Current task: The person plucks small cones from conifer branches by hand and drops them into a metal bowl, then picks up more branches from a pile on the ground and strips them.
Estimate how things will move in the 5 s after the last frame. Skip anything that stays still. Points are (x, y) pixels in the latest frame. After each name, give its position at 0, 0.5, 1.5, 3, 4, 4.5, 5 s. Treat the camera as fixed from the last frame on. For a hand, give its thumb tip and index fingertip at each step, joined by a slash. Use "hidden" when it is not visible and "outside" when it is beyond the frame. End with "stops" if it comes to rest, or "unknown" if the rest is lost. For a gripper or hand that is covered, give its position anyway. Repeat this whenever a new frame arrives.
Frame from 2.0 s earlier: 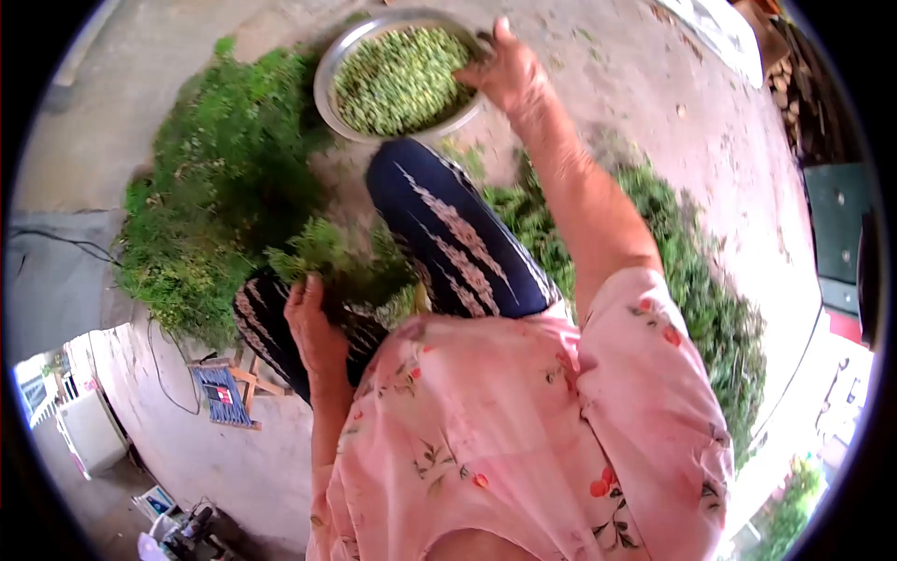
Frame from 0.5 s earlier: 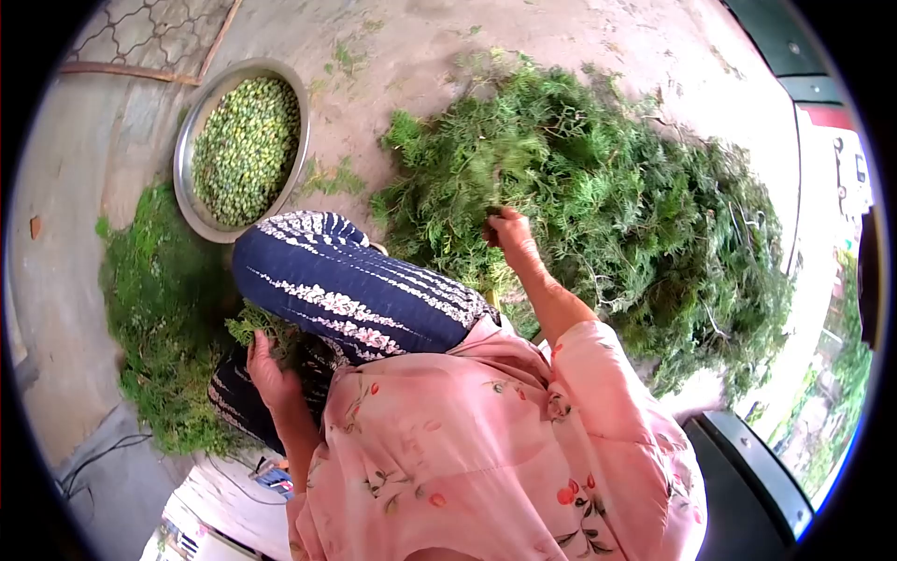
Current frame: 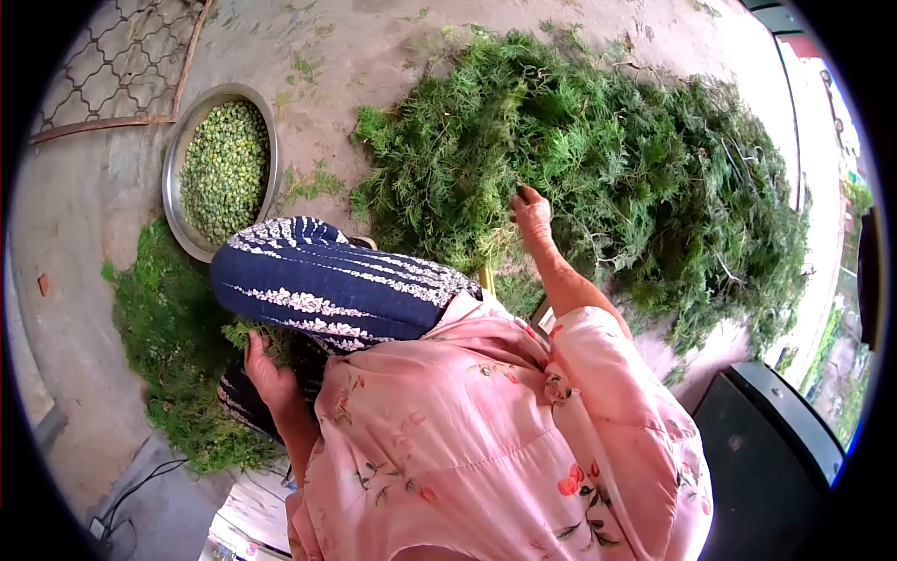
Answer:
leafy conifer sprig: (266, 341) (264, 345) (258, 345) (219, 351) (210, 379) (204, 398) (211, 370)
long thin conifer branch: hidden hidden hidden (453, 154) (103, 401) (52, 321) outside
left hand: (253, 336)/(268, 326) (251, 335)/(271, 330) (246, 343)/(255, 333) (190, 402)/(191, 390) (195, 404)/(193, 396) (195, 411)/(195, 401) (211, 385)/(218, 376)
right hand: (512, 198)/(516, 185) (576, 191)/(570, 195) (570, 220)/(571, 226) (499, 185)/(495, 195) (136, 384)/(138, 391) (230, 447)/(232, 431) (165, 422)/(164, 417)

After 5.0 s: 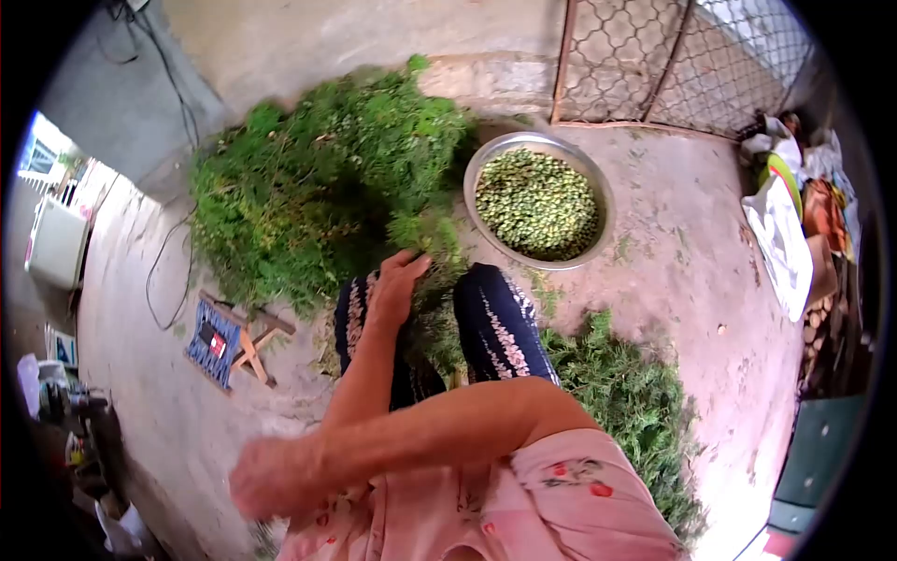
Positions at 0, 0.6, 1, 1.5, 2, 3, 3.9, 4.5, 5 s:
long thin conifer branch: (264, 536) hidden hidden hidden (615, 137) (739, 273) (724, 421) (655, 260) (609, 349)
left hand: (418, 257)/(417, 260) (406, 254)/(397, 251) (430, 252)/(424, 251) (412, 258)/(408, 252) (428, 250)/(425, 246) (430, 246)/(419, 246) (418, 239)/(418, 243) (410, 247)/(411, 246) (419, 260)/(417, 258)
right hand: (410, 212)/(399, 201) (557, 347)/(552, 342) (554, 225)/(547, 219) (581, 440)/(578, 442) (600, 258)/(596, 245) (686, 272)/(671, 282) (718, 341)/(708, 322) (623, 314)/(614, 320) (610, 368)/(608, 372)

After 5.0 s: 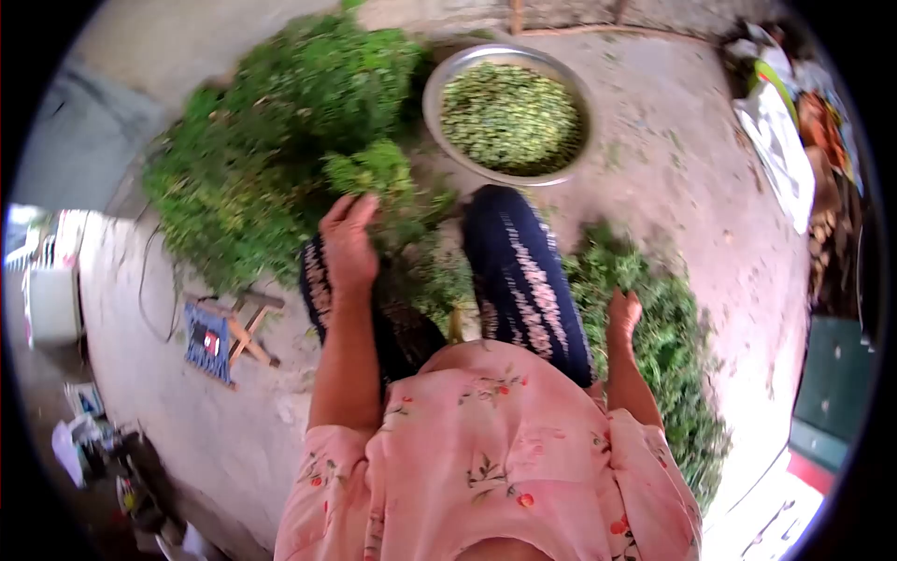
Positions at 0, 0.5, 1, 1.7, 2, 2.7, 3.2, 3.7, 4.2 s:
leafy conifer sprig: (387, 194) (432, 207) (428, 217) (436, 258) (436, 265) (441, 257) (446, 260) (425, 238) (417, 235)
left hand: (373, 204)/(372, 201) (426, 224)/(412, 234) (432, 250)/(427, 246) (429, 280)/(432, 260) (433, 281)/(431, 253) (437, 271)/(434, 247) (421, 246)/(425, 244) (426, 248)/(434, 240) (438, 254)/(437, 242)
right hand: (618, 287)/(617, 291) (496, 210)/(494, 202) (441, 236)/(447, 223) (454, 244)/(445, 220) (465, 237)/(455, 232) (463, 242)/(450, 225) (489, 220)/(481, 214) (439, 247)/(446, 234) (459, 237)/(455, 237)

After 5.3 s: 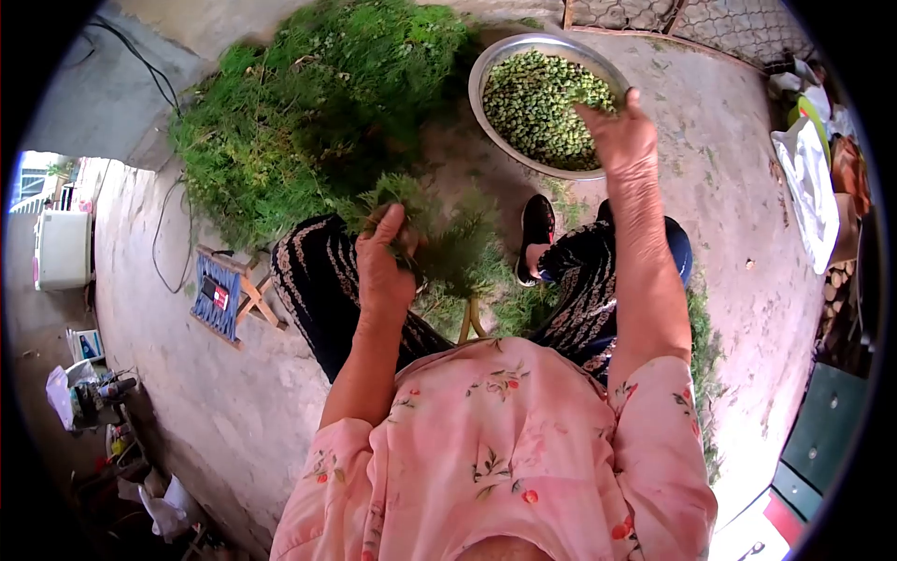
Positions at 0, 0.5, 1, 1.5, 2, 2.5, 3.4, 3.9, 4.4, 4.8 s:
leafy conifer sprig: (446, 238) (440, 200) (435, 202) (718, 175) (714, 381) (695, 348) hidden hidden hidden hidden
left hand: (395, 207)/(396, 217) (339, 195)/(350, 219) (341, 201)/(348, 219) (318, 171)/(335, 169) (276, 165)/(286, 160) (259, 191)/(269, 187) (202, 221)/(207, 220) (186, 220)/(189, 217) stops
right hand: (631, 95)/(605, 95) (492, 273)/(491, 271) (510, 250)/(507, 246) (713, 258)/(703, 256) (685, 380)/(676, 378) (621, 343)/(618, 343) (427, 88)/(427, 92) (332, 169)/(329, 163) (312, 128)/(308, 122) (312, 145)/(310, 136)

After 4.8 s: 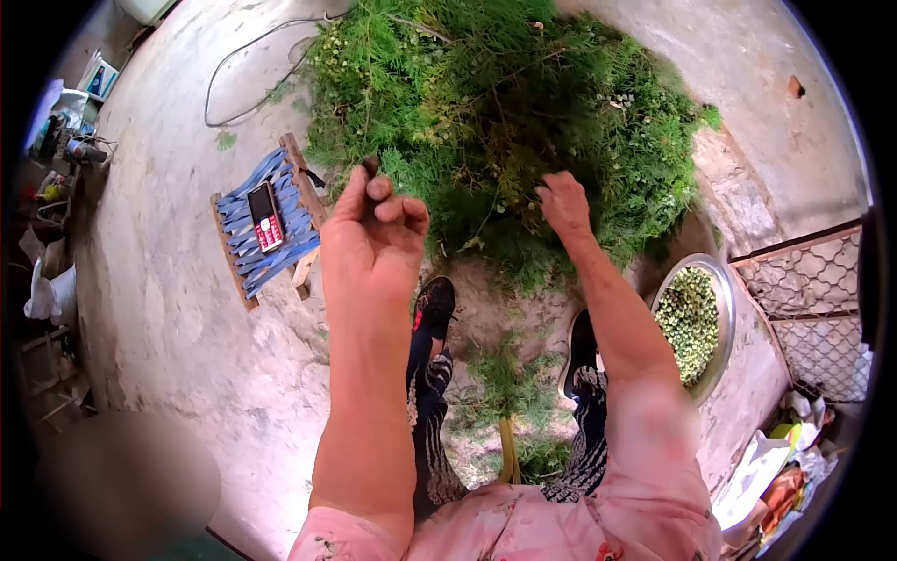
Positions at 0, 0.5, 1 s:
conifer branch with cones: (499, 126) (508, 111) (575, 134)
left hand: (352, 169)/(366, 168) (397, 176)/(408, 173) (397, 168)/(408, 168)
right hand: (538, 199)/(543, 185) (522, 157)/(531, 152) (629, 191)/(631, 190)

